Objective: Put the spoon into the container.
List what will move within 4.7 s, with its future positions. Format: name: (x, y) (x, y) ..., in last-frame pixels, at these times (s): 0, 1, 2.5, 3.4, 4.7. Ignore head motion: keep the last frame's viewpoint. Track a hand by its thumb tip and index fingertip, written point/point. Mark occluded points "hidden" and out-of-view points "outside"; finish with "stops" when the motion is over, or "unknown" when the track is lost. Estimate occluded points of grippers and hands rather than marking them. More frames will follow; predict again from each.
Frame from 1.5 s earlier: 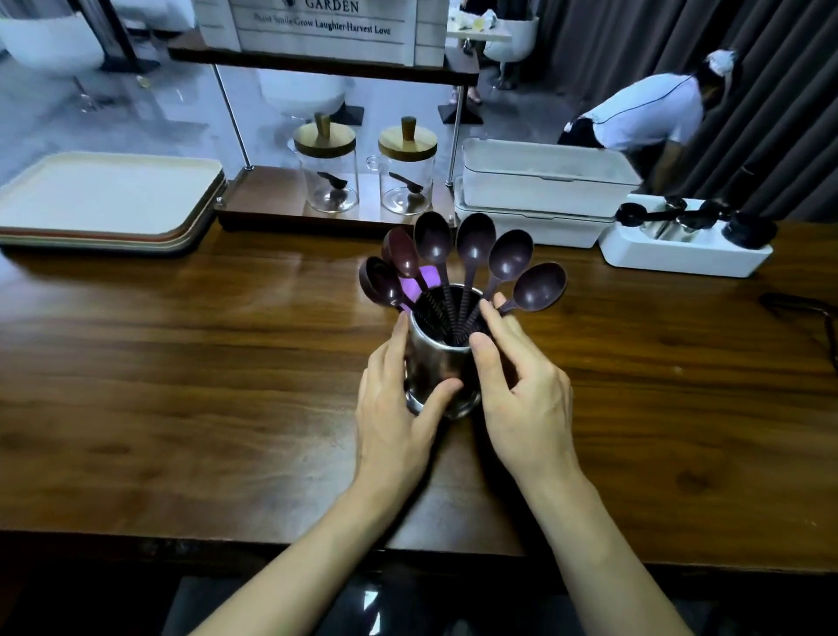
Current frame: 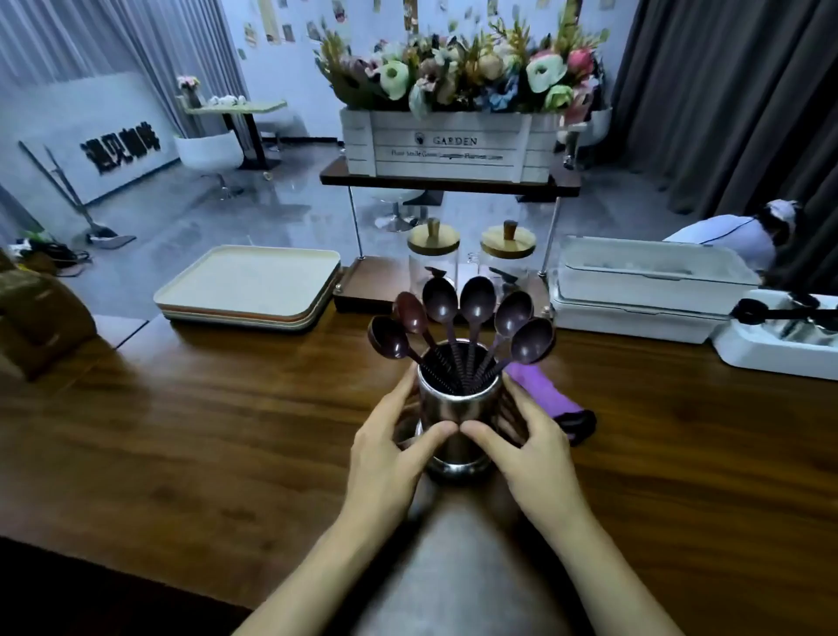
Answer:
stainless steel cup with dark spoons: (458, 417) (323, 281) (331, 266) (347, 253) (345, 251)
left hand: (452, 430)/(418, 366) (322, 270)/(304, 241) (324, 265)/(309, 233) (338, 247)/(326, 222) (336, 254)/(320, 215)
right hand: (464, 428)/(485, 370) (331, 276)/(335, 259) (335, 266)/(353, 242) (352, 253)/(371, 223) (352, 259)/(375, 227)

